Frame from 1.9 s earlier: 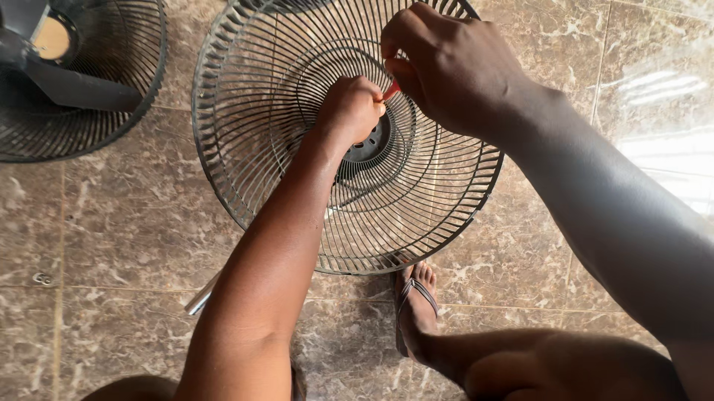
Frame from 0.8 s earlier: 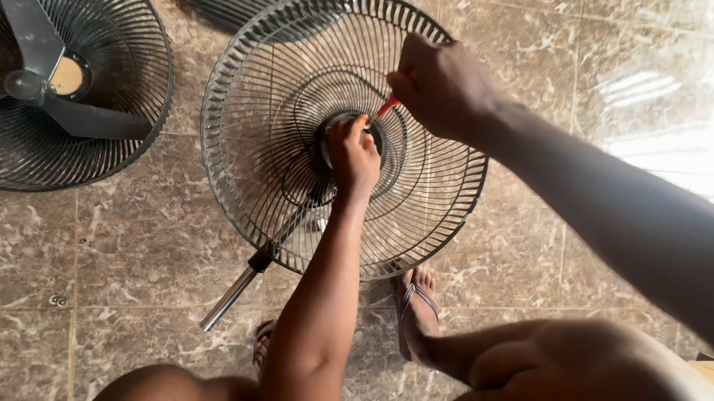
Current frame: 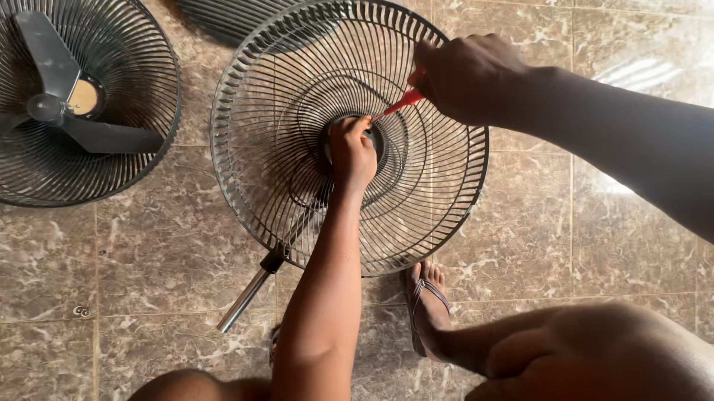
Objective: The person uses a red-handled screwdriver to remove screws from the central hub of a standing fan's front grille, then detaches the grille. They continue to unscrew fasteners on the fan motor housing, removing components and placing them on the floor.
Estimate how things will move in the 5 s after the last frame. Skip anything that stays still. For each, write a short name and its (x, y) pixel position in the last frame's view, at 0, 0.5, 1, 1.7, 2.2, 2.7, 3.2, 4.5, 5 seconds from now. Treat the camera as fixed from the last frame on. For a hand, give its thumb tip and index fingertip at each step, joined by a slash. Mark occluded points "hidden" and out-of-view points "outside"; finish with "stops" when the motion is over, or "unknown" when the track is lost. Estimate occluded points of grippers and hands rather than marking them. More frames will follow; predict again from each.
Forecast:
red-handled screwdriver: (409, 98) (397, 92) (395, 87) (394, 87) (393, 87) (411, 81) (399, 93) (392, 85) (397, 97)
left hand: (360, 136)/(364, 118) (364, 135)/(367, 117) (367, 130)/(366, 113) (380, 119)/(374, 120) (389, 110)/(377, 112) (403, 109)/(387, 112) (373, 121)/(355, 99) (346, 119)/(341, 120) (363, 133)/(358, 135)
right hand: (415, 90)/(430, 77) (377, 82)/(383, 55) (389, 49)/(402, 35) (381, 79)/(406, 61) (383, 73)/(402, 62) (388, 79)/(410, 56) (404, 58)/(413, 48) (392, 73)/(388, 46) (398, 91)/(397, 71)

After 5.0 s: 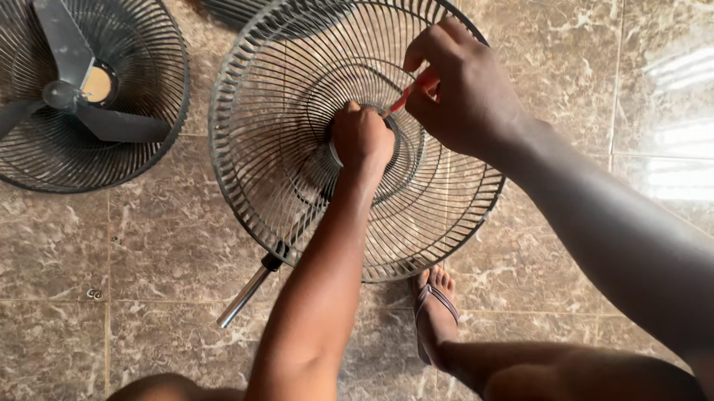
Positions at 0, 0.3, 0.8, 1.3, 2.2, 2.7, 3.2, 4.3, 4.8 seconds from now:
red-handled screwdriver: (413, 89) (416, 85) (430, 65) (376, 22) (109, 259) (125, 269) (119, 243) (452, 101) (441, 100)
large wire fan grille with perforated hub: (360, 134) (360, 134) (360, 134) (360, 134) (360, 134) (360, 134) (360, 134) (409, 135) (403, 136)
small brass screw: (385, 115) (377, 107) (363, 95) (270, 41) (106, 325) (104, 296) hidden hidden hidden
left hand: (378, 123)/(373, 124) (369, 117)/(367, 120) (361, 95)/(361, 96) (252, 44)/(267, 39) (100, 320)/(101, 315) (109, 303)/(106, 300) (90, 269)/(93, 269) (374, 165)/(371, 130) (373, 173)/(367, 144)
right hand: (415, 82)/(415, 60) (425, 79)/(430, 58) (448, 43)/(461, 33) outside (116, 230)/(123, 220) (142, 258)/(146, 253) (154, 215)/(152, 211) (473, 71)/(485, 63) (463, 71)/(475, 68)

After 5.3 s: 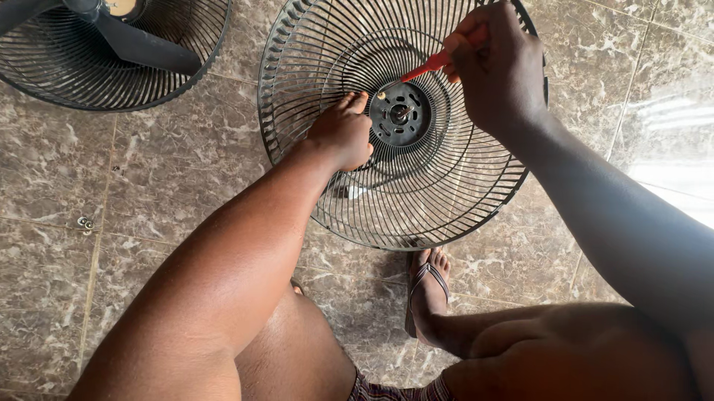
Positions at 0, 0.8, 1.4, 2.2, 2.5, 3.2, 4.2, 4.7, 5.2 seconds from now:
red-handled screwdriver: (436, 62) (423, 65) (399, 55) (415, 42) (418, 43) (420, 43) (419, 45) (334, 86) (355, 96)
left hand: (367, 144)/(361, 127) (364, 143)/(357, 126) (366, 143)/(361, 124) (365, 144)/(357, 127) (365, 144)/(358, 128) (360, 142)/(354, 130) (361, 144)/(355, 130) (357, 113)/(372, 79) (329, 115)/(322, 108)
right hand: (460, 38)/(467, 37) (432, 42)/(445, 37) (404, 21)/(394, 8) (417, 31)/(414, 11) (415, 32)/(416, 18) (422, 32)/(419, 18) (415, 38)/(414, 8) (374, 105)/(340, 67) (394, 101)/(381, 78)

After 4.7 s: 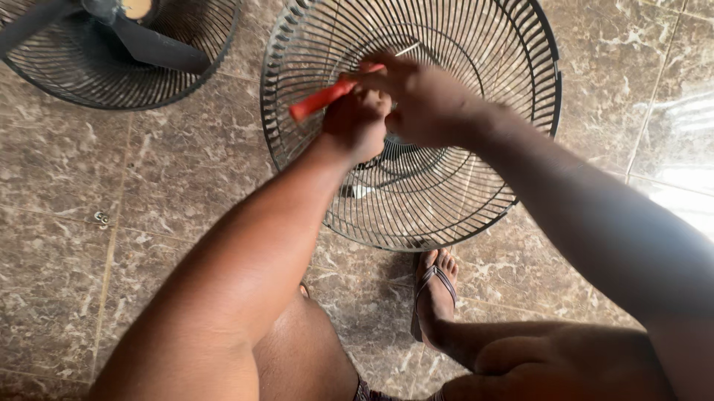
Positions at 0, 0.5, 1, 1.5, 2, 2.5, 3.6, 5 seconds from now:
red-handled screwdriver: (340, 89) (367, 96) (416, 64) (483, 21) (498, 31) (504, 37) (495, 41) (501, 41)
large wire fan grille with perforated hub: (409, 111) (394, 107) stops
left hand: (370, 113)/(385, 77) (341, 115)/(335, 109) (361, 67)/(359, 28) (374, 51)/(374, 60) (368, 96)/(368, 94) (367, 93)/(362, 92) (361, 96)/(356, 92) (377, 70)/(378, 72)
right hand: (382, 107)/(346, 69) (406, 100)/(392, 77) (385, 94)/(380, 59) (471, 8)/(465, 16) (506, 9)/(490, 19) (514, 17)/(497, 27) (500, 20)/(480, 34) (512, 25)/(493, 37)

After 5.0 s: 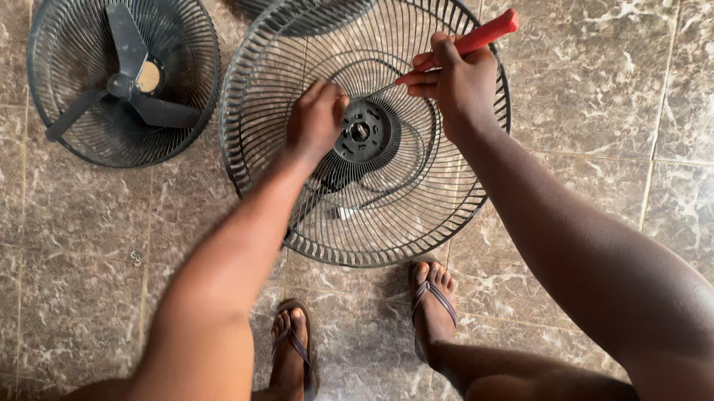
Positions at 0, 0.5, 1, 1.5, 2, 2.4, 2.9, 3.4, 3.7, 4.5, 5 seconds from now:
red-handled screwdriver: (440, 57) (413, 59) (276, 75) (156, 191) (168, 221) (174, 219) (228, 81) (571, 46) (508, 77) (507, 90) (515, 86)
large wire fan grille with perforated hub: (364, 129) (364, 129) (364, 129) (364, 129) (364, 129) (364, 129) (364, 129) (364, 129) (364, 129) (410, 128) (412, 129)
small brass screw: hidden (333, 107) (189, 107) (168, 209) (158, 257) hidden hidden hidden hidden hidden hidden
left hand: (340, 101)/(342, 103) (327, 97)/(328, 88) (194, 105)/(194, 99) (150, 265)/(154, 273) (157, 263)/(155, 260) (164, 261)/(162, 251) (127, 137)/(136, 137) (359, 161)/(345, 151) (342, 147)/(332, 137) (293, 152)/(287, 162) (288, 149)/(286, 158)
right hand: (443, 41)/(433, 54) (412, 38)/(401, 58) (260, 56)/(265, 77) (138, 200)/(147, 201) (156, 223)/(162, 227) (162, 218)/(166, 221) (218, 38)/(229, 61) (537, 30)/(516, 51) (487, 82)/(474, 95) (488, 82)/(479, 94) (501, 78)/(485, 98)

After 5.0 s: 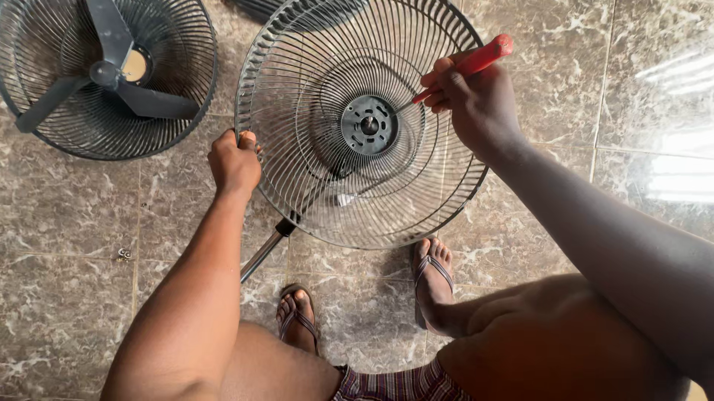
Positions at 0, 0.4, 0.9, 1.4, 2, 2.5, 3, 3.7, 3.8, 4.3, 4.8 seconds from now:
red-handled screwdriver: (454, 72) (457, 72) (487, 41) outside (171, 68) (190, 92) (339, 12) (430, 87) (432, 81) (457, 77) (438, 81)
large wire fan grille with perforated hub: (367, 120) (362, 114) (383, 113) (230, 29) (74, 78) (83, 77) (88, 97) stops
left hand: (253, 137)/(250, 146) (247, 130)/(248, 142) (221, 96)/(212, 117) (43, 94)/(62, 111) (103, 186)/(130, 191) (126, 156)/(145, 174) (205, 86)/(191, 105) (327, 143)/(330, 134) (333, 145)/(324, 137) (314, 158)/(304, 123) (312, 172)/(309, 138)
right hand: (444, 65)/(432, 83) (446, 61)/(435, 80) (483, 33)/(468, 46) outside (166, 53)/(148, 66) (189, 77)/(174, 87) (321, 7)/(315, 16) (427, 74)/(427, 68) (433, 69)/(434, 65) (469, 56)/(467, 46) (449, 67)/(446, 62)

